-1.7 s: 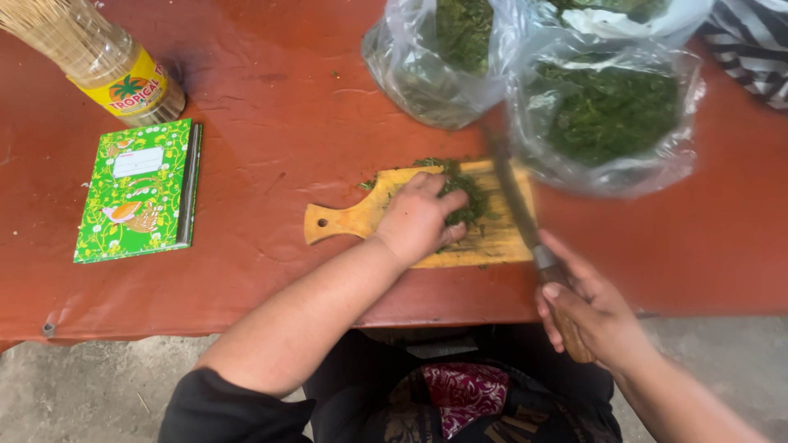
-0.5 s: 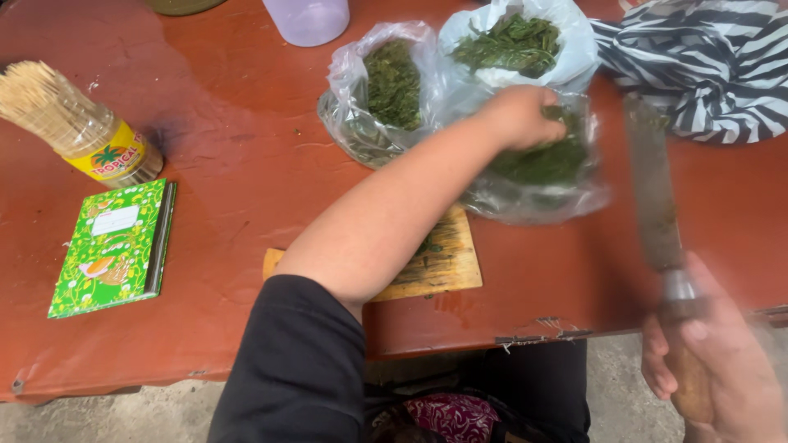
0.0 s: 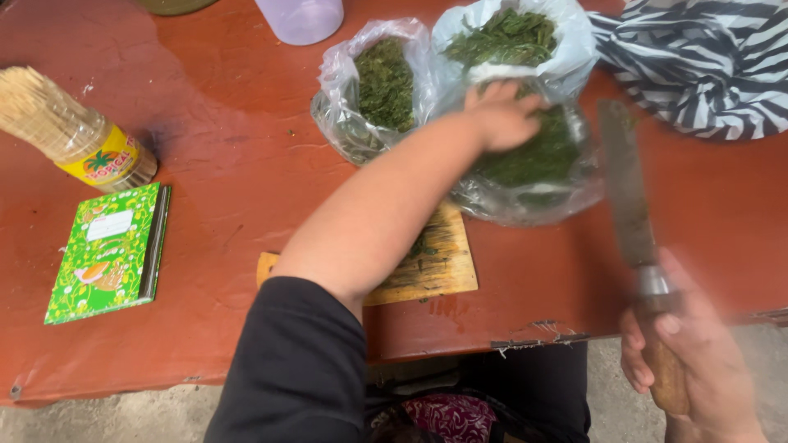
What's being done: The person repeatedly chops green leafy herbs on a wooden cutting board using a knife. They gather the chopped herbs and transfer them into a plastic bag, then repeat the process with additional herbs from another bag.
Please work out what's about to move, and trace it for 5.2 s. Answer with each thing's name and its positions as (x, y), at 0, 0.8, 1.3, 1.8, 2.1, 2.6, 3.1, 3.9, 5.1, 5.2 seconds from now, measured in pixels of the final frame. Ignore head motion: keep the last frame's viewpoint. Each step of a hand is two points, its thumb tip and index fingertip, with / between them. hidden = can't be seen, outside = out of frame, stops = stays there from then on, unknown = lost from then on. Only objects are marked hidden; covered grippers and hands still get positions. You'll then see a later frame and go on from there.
large knife with wooden handle: (643, 252) (525, 279) (472, 292) (482, 287) (491, 281) (498, 281) (629, 222) (597, 192) (585, 239) (566, 242)
small clump of chopped green herbs: (421, 246) (421, 246) (368, 251) (375, 258) (381, 262) (384, 237) (540, 136) hidden hidden hidden
left hand: (536, 124)/(547, 98) (361, 207)/(373, 205) (345, 266)/(351, 229) (388, 254)/(373, 214) (428, 267)/(398, 225) (405, 237)/(400, 225) (553, 144)/(552, 106) (569, 159)/(567, 151) (522, 100)/(534, 96) (511, 90)/(530, 100)
right hand: (669, 324)/(651, 260) (555, 334)/(537, 277) (493, 338)/(474, 282) (506, 338)/(487, 282) (518, 332)/(501, 279) (529, 329)/(508, 272) (647, 298)/(641, 223) (620, 240)/(610, 187) (604, 304)/(599, 238) (590, 302)/(585, 241)

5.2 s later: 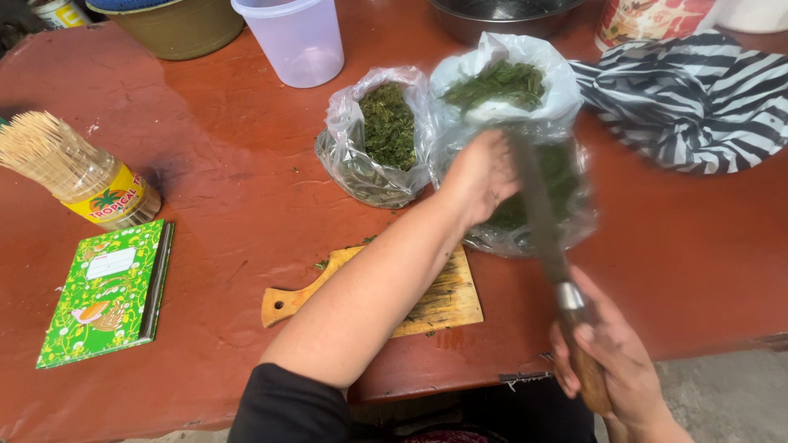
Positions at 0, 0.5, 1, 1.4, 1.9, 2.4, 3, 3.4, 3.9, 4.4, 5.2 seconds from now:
large knife with wooden handle: (559, 271) (558, 265) (585, 262) (579, 291) (561, 289) (561, 290) (563, 297) (563, 301) (564, 303) (554, 306) (617, 312)
wooden cutting board: (396, 292) (396, 292) (396, 292) (391, 287) (406, 302) (407, 304) (407, 306) (394, 311) stops
left hand: (499, 131)/(516, 139) (458, 110)/(501, 146) (465, 100)/(491, 118) (338, 275)/(346, 263) (327, 307)/(332, 304) (355, 259)/(358, 231) (422, 235)/(429, 223) (422, 249)/(461, 231) (419, 250)/(430, 247) (411, 246)/(425, 238) (417, 262)/(412, 255)
right hand: (587, 329)/(577, 270) (584, 322)/(571, 267) (609, 317)/(589, 274) (605, 348)/(580, 301) (593, 348)/(566, 302) (591, 350)/(567, 300) (600, 356)/(577, 300) (597, 361)/(570, 304) (603, 366)/(582, 305) (594, 372)/(569, 306) (650, 385)/(616, 348)

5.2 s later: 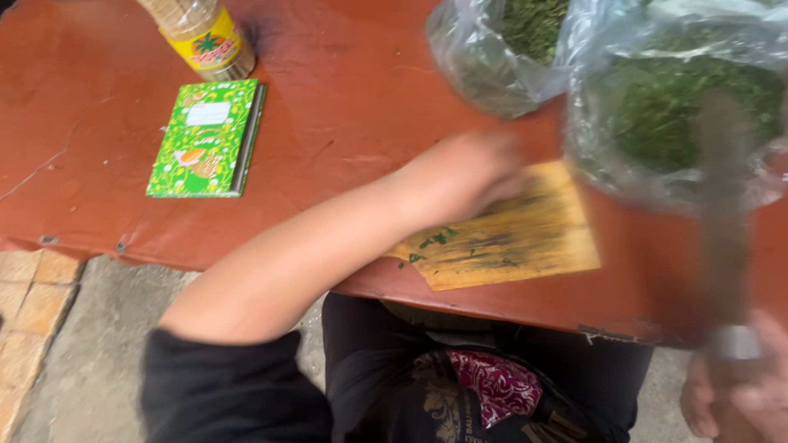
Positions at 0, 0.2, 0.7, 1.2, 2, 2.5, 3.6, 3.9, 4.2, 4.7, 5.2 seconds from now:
large knife with wooden handle: (730, 302) (638, 290) (593, 243) (576, 232) (572, 236) (569, 230) (563, 242) (561, 240) (566, 236) (573, 229) (592, 236)
small green herb scraps: (438, 237) (438, 237) (428, 243) (441, 235) (455, 232) (743, 111) hidden hidden hidden hidden hidden
bunch of leafy green herbs: outside outside outside outside outside outside outside outside outside outside (465, 202)
left hand: (516, 187)/(511, 178) (413, 247)/(431, 225) (435, 259)/(458, 222) (460, 239)/(477, 231) (449, 247)/(467, 242) (704, 125)/(758, 107) (729, 14)/outside (729, 6)/outside outside outside (484, 201)/(475, 159)
right hand: (737, 385)/(709, 337) (672, 363)/(668, 301) (623, 297)/(620, 242) (600, 279)/(600, 226) (583, 290)/(580, 232) (585, 292)/(579, 231) (572, 306)/(566, 248) (569, 304)/(563, 246) (569, 296)/(566, 239) (589, 282)/(587, 237) (614, 290)/(608, 252)

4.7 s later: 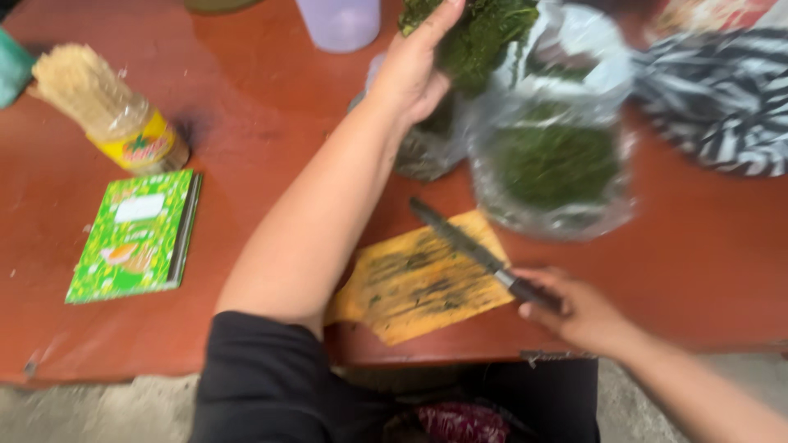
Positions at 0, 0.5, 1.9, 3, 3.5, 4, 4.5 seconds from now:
large knife with wooden handle: (494, 267) (510, 271) (482, 312) (492, 269) stops
bunch of leafy green herbs: (474, 30) (399, 257) (437, 279) stops
left hand: (452, 1)/outside (415, 254)/(404, 220) (441, 313)/(450, 256) (462, 297)/(465, 269) (445, 302)/(452, 272) stops
right hand: (522, 312)/(512, 272) (543, 315)/(531, 282) (516, 372)/(511, 327) (534, 315)/(527, 261) (477, 312)/(480, 262) stops

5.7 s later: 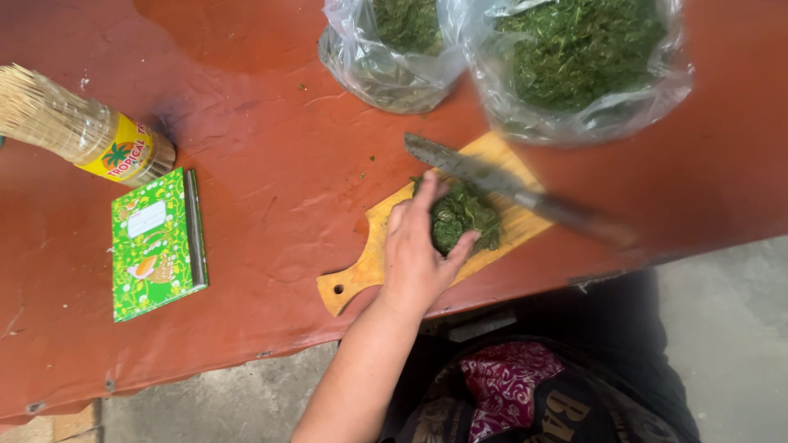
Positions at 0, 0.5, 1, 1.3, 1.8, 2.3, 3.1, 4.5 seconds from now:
large knife with wooden handle: (517, 193) (517, 193) (509, 187) (504, 178) (495, 212) (518, 223) (519, 232) (479, 204)
bunch of leafy green herbs: (459, 215) (463, 212) (456, 208) (445, 192) (444, 195) (443, 195) (452, 196) (453, 187)
left hand: (474, 236)/(440, 177) (477, 238)/(472, 188) (478, 233)/(470, 183) (463, 213)/(457, 166) (455, 195)/(450, 159) (466, 198)/(442, 170) (466, 212)/(462, 188) (464, 199)/(451, 181)
right hand: (523, 213)/(519, 160) (593, 151)/(587, 96) (551, 229)/(532, 184) (547, 216)/(530, 174) (546, 252)/(524, 212) (573, 270)/(551, 226) (565, 269)/(542, 231) (517, 239)/(503, 213)

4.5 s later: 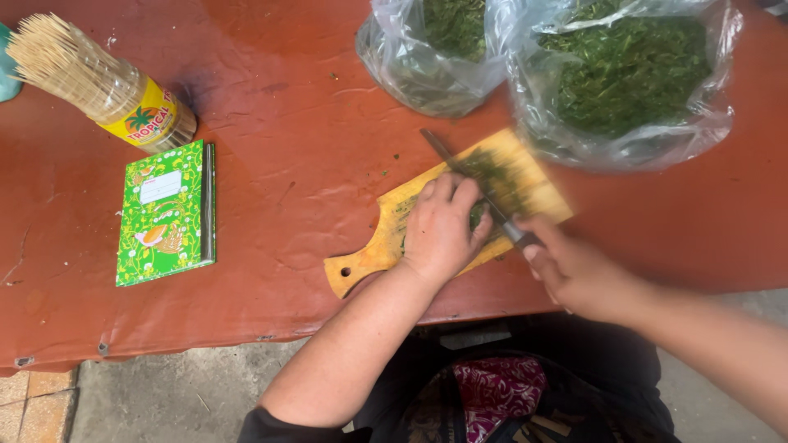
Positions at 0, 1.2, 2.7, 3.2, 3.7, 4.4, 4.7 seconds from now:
large knife with wooden handle: (504, 221) (509, 232) (535, 221) (535, 243) (501, 229) (525, 227) (533, 237)
left hand: (485, 214)/(475, 194) (482, 217)/(469, 189) (480, 220)/(466, 180) (475, 231)/(468, 201) (469, 237)/(473, 211) (486, 233)/(474, 206) (475, 219)/(461, 189)
right hand: (533, 261)/(521, 232) (532, 265)/(521, 238) (564, 254)/(552, 226) (577, 288)/(562, 250) (532, 266)/(519, 239) (552, 256)/(540, 228) (576, 280)/(564, 246)

